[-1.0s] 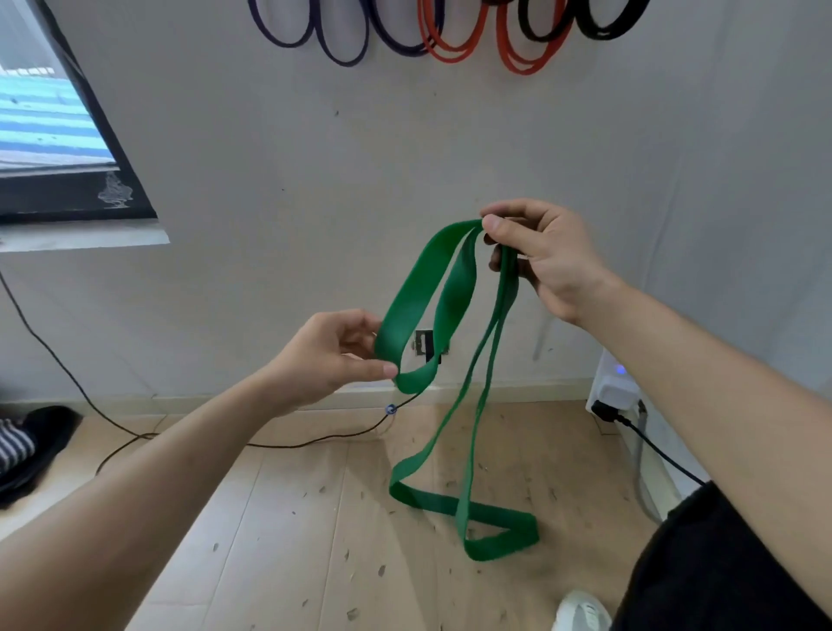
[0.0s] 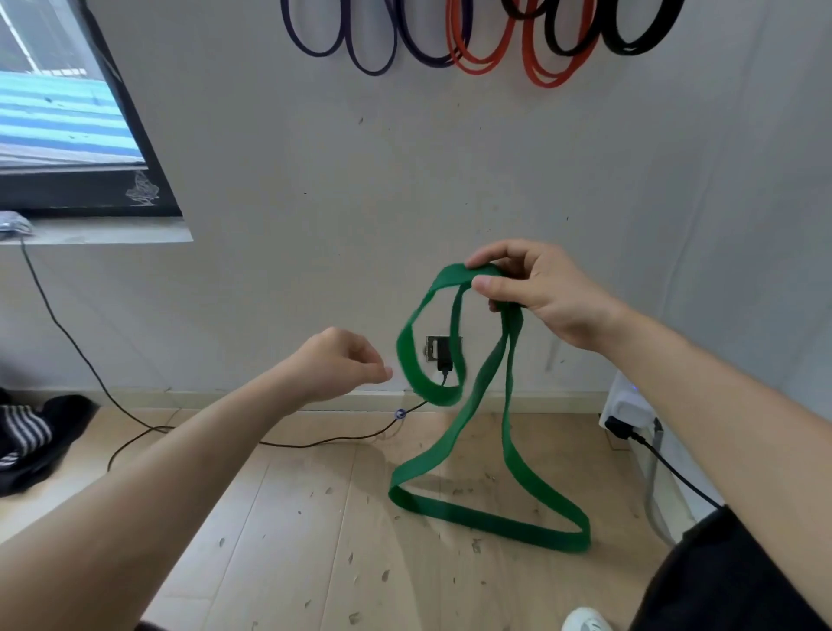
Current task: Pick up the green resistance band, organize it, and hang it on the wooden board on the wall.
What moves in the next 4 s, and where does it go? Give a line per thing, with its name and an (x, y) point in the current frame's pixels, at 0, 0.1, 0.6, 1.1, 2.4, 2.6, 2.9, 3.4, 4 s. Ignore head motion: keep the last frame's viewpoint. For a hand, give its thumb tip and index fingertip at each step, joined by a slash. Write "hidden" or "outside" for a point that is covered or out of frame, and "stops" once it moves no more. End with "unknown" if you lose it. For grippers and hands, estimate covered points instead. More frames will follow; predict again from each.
green resistance band: (484, 390) (478, 400) (458, 437) (420, 398) (426, 386) (411, 401) (387, 395) (391, 396) (419, 414)
left hand: (391, 370)/(384, 370) (396, 362)/(390, 352) (429, 376)/(418, 360) (362, 285)/(359, 284) (432, 351)/(422, 310) (425, 341)/(413, 327) (410, 314)/(400, 310) (386, 326)/(381, 303) (429, 343)/(426, 302)
right hand: (476, 286)/(471, 271) (468, 304)/(461, 286) (436, 365)/(430, 331) (425, 419)/(430, 406) (424, 303)/(424, 273) (423, 323)/(421, 289) (419, 390)/(413, 362) (420, 299)/(417, 268) (433, 297)/(416, 279)

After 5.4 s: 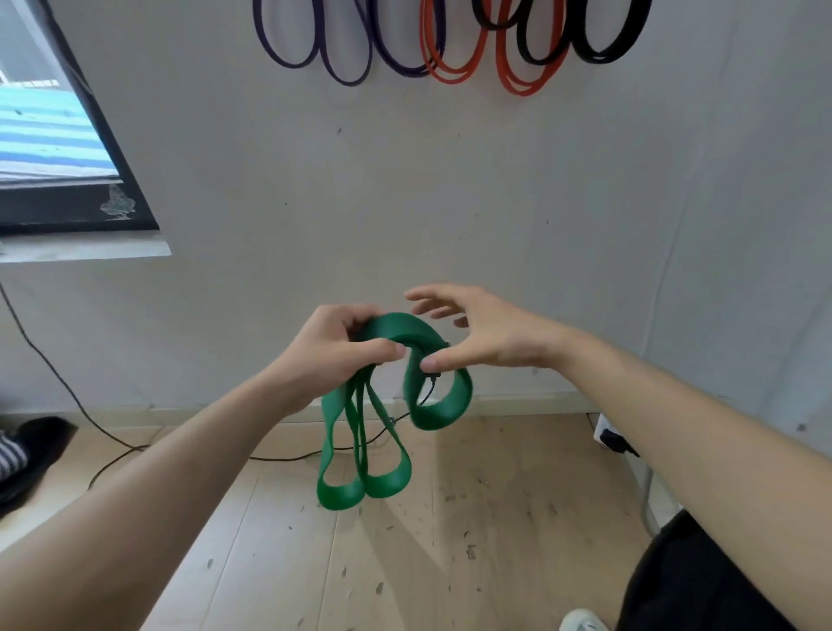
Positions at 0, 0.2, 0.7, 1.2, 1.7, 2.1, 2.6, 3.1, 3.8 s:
green resistance band: (386, 397) (395, 389) (406, 370) (421, 335) (375, 389) (392, 354) (302, 125) outside outside
left hand: (402, 350)/(409, 335) (405, 354)/(411, 330) (419, 382)/(399, 370) (389, 317)/(377, 284) (399, 328)/(396, 288) (375, 276)/(360, 251) (263, 24)/(247, 2) outside outside
right hand: (419, 364)/(407, 298) (401, 366)/(383, 307) (425, 292)/(415, 261) (483, 305)/(474, 293) (406, 355)/(395, 306) (398, 286)/(398, 244) (311, 53)/outside outside outside

